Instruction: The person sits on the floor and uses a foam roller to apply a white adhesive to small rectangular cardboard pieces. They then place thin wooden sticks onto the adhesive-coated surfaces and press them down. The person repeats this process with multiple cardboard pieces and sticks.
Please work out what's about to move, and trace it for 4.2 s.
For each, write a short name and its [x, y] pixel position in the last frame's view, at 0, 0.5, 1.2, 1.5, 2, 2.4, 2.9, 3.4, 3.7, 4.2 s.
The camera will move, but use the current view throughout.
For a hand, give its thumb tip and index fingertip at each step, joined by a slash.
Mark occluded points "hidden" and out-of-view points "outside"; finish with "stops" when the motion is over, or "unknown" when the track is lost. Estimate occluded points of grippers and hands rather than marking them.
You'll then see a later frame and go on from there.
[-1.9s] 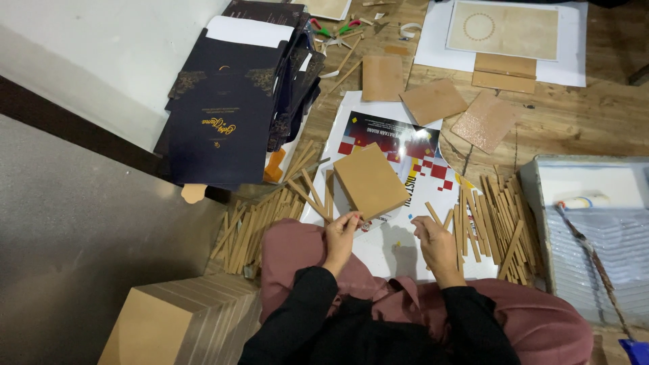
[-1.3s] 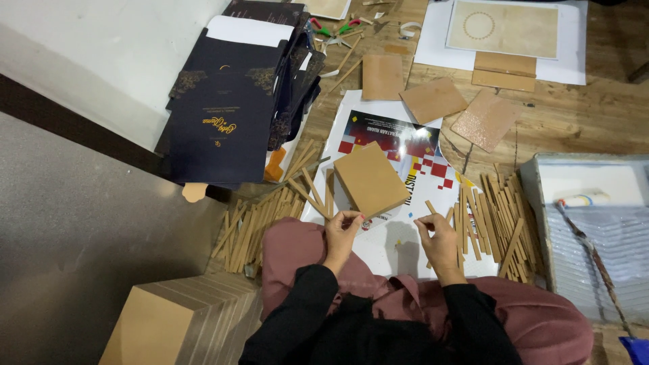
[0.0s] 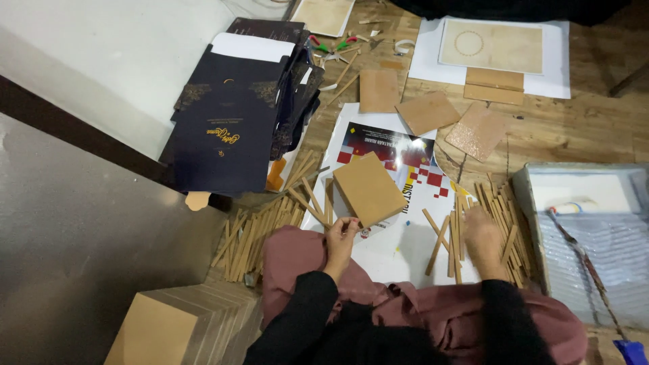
foam roller with blue handle: [591, 272] [591, 272] [633, 298] outside outside outside [463, 234] [431, 251] [417, 252] [396, 214]
left hand: [355, 222]/[357, 221] [362, 225]/[366, 225] [349, 218]/[362, 217] [351, 217]/[363, 216] [356, 218]/[365, 218] [362, 219]/[366, 215] [376, 230]/[373, 234] [376, 233]/[375, 240] stops

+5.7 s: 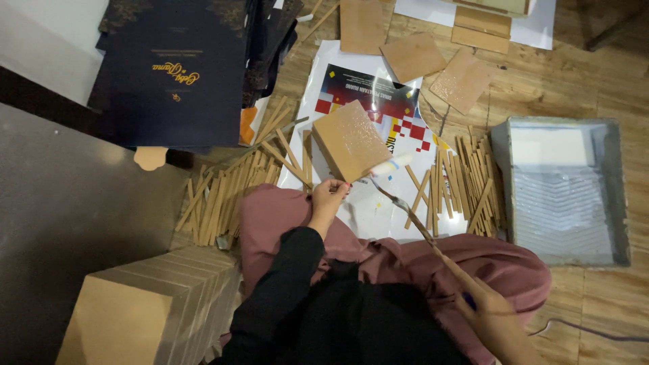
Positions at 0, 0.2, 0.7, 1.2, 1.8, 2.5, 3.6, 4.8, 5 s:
foam roller with blue handle: [423, 231] [418, 228] [355, 168] [390, 218] [396, 240] [375, 165] [580, 207] [547, 232] [547, 232]
left hand: [346, 185]/[347, 187] [346, 185]/[347, 187] [343, 184]/[347, 186] [286, 179]/[296, 166] [284, 181]/[292, 167] [337, 178]/[331, 171] [335, 181]/[334, 175] [338, 183]/[325, 162] [338, 185]/[323, 162]
right hand: [451, 295]/[444, 255] [452, 299]/[444, 257] [384, 218]/[373, 186] [409, 268]/[402, 233] [423, 306]/[418, 267] [401, 220]/[392, 189] [556, 251]/[595, 237] [395, 163]/[400, 151] [382, 162]/[385, 156]

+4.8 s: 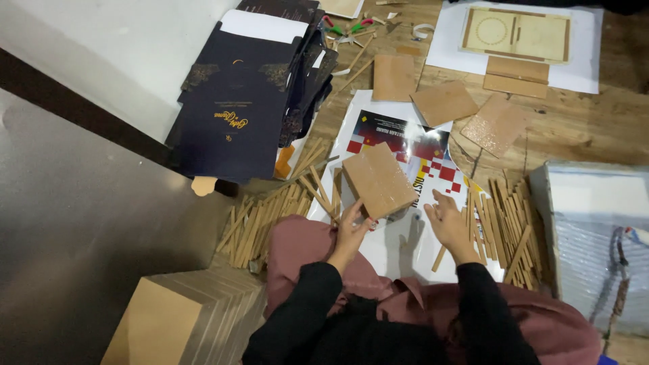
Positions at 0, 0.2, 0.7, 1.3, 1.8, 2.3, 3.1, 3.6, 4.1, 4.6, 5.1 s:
rectangular cardboard piece: [378, 180] [378, 182] [378, 180] [381, 184] [393, 195] [384, 183] [396, 56] [391, 89] stops
thin brown stick: [440, 255] [440, 255] [440, 255] [440, 255] [440, 255] [440, 255] [440, 255] [440, 255] [440, 255] [440, 255] [452, 199]
left hand: [372, 220]/[361, 199] [371, 222]/[359, 199] [369, 219]/[359, 199] [361, 217]/[358, 201] [369, 220]/[370, 212] [365, 211]/[364, 204] [378, 92]/[375, 85] [348, 133]/[333, 126] [324, 164]/[319, 155] [322, 164]/[322, 158] [326, 163]/[326, 156]
right hand: [428, 204]/[434, 192] [417, 202]/[421, 197] [412, 202]/[418, 195] [412, 210]/[416, 210] [432, 228]/[430, 221] [443, 220]/[431, 215] [446, 208]/[430, 204] [451, 207]/[440, 203] [472, 205]/[475, 203] [445, 205]/[454, 204] [445, 209]/[447, 207]

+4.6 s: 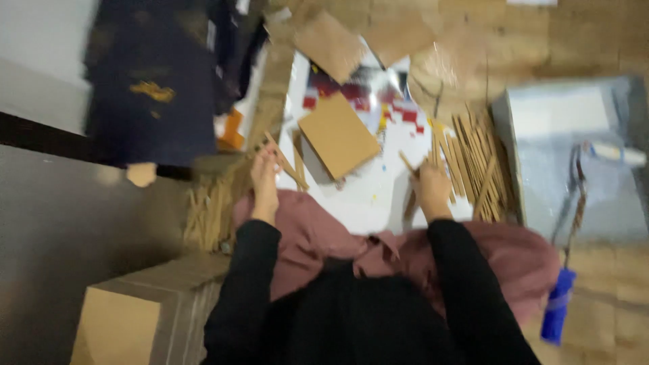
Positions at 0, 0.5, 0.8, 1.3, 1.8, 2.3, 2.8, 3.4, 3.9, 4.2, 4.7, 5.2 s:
thin brown stick: [412, 201] [409, 181] [408, 169] [355, 169] [309, 157] [287, 157] [292, 155] [295, 155] stops
thin brown stick: hidden hidden [415, 190] [362, 200] [333, 177] [333, 150] [328, 158] stops
left hand: [270, 152]/[270, 144] [272, 152]/[271, 143] [318, 173]/[316, 162] [368, 191]/[365, 192] [338, 182]/[333, 183] [317, 176]/[317, 172] [323, 177]/[319, 172] stops
right hand: [410, 173]/[420, 170] [411, 178]/[413, 175] [412, 163]/[424, 144] [369, 168]/[371, 157] [340, 196]/[341, 189] [346, 172]/[346, 164] [347, 171]/[346, 162] [347, 173]/[350, 167] [342, 173]/[344, 169] stops

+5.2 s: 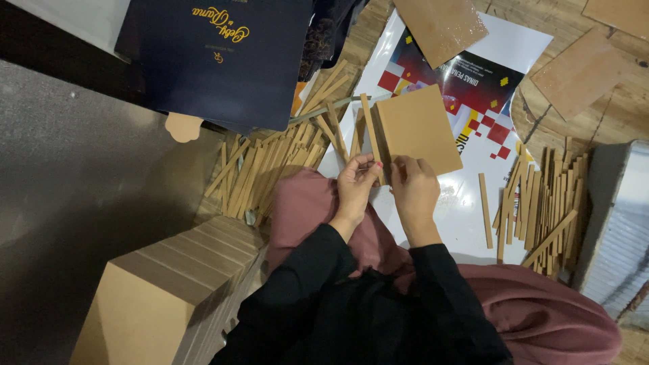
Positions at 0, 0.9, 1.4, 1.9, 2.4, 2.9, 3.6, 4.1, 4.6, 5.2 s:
thin brown stick: [372, 139] [374, 140] [376, 142] [377, 141] [379, 138] [386, 145] stops
thin brown stick: [387, 142] [390, 143] [389, 145] [389, 146] [392, 145] [404, 137] [396, 145] stops
left hand: [379, 164]/[374, 157] [380, 166]/[375, 157] [381, 167]/[375, 159] [382, 166]/[377, 158] [382, 165]/[378, 159] [388, 165]/[383, 150] [388, 173]/[384, 141] stops
right hand: [396, 166]/[400, 161] [400, 170]/[403, 167] [396, 172]/[405, 166] [396, 174]/[403, 168] [397, 172]/[404, 166] [408, 171]/[412, 165] [415, 173]/[414, 164] [409, 173]/[407, 165] [416, 177]/[415, 165] [411, 188]/[411, 173]

